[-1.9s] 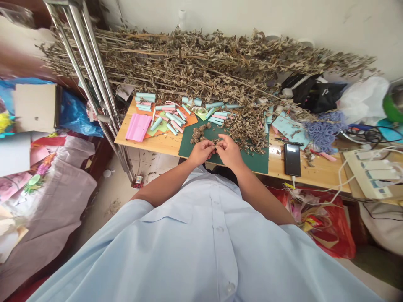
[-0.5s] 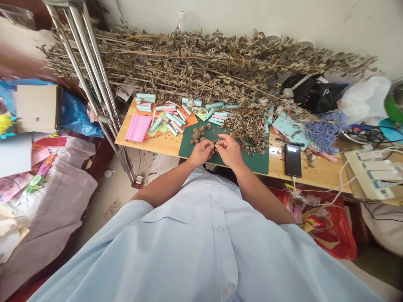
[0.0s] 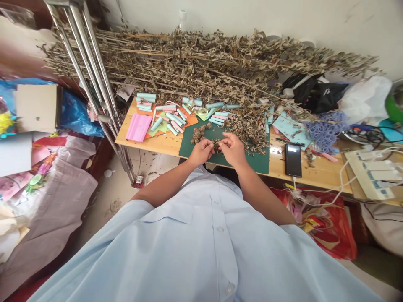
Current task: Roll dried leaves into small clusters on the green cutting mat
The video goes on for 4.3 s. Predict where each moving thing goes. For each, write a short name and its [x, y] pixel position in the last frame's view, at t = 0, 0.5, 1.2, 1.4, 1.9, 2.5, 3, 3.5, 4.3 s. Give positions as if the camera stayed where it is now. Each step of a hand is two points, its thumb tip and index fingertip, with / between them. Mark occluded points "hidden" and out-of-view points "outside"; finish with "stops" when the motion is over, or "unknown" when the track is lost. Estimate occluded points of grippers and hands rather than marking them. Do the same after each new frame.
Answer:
right hand: [220, 143]/[222, 134] [219, 143]/[221, 135] [222, 140]/[226, 133] [220, 142]/[223, 135] [219, 144]/[221, 136] [226, 151]/[226, 143] [224, 167]/[220, 159] [226, 167]/[222, 161] [226, 169]/[222, 164]

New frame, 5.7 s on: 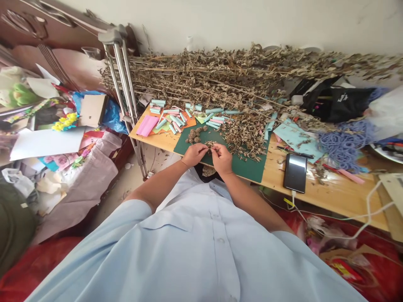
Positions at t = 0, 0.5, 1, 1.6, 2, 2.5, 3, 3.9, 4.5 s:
left hand: [207, 150]/[208, 151] [204, 152]/[207, 152] [202, 152]/[206, 152] [203, 151]/[205, 152] [208, 147]/[211, 141] [208, 144]/[207, 149] [208, 144]/[207, 149] [207, 144]/[210, 147] [209, 147]/[208, 151]
right hand: [213, 150]/[213, 145] [213, 150]/[211, 147] [229, 149]/[228, 148] [232, 158]/[232, 152] [218, 150]/[222, 144] [212, 151]/[216, 146] [212, 150]/[212, 149] stops

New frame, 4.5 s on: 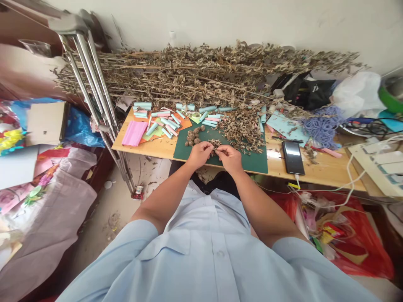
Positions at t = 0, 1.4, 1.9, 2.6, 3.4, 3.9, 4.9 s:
right hand: [217, 151]/[217, 150] [217, 150]/[218, 148] [218, 150]/[218, 147] [218, 151]/[220, 144] [218, 150]/[220, 142] [223, 147]/[225, 141] [222, 147]/[224, 142]

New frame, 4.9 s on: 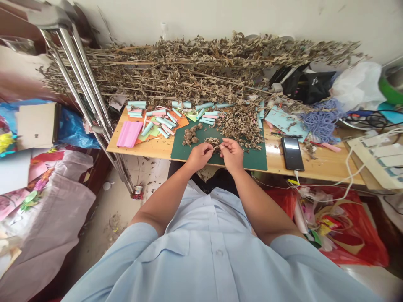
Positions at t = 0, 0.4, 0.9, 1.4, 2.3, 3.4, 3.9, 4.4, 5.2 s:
right hand: [220, 146]/[222, 141] [217, 148]/[218, 142] [216, 149]/[217, 141] [219, 147]/[221, 141] [217, 147]/[215, 147] [215, 150]/[214, 145] [215, 150]/[214, 144] [219, 146]/[217, 145] [215, 148]/[214, 149]

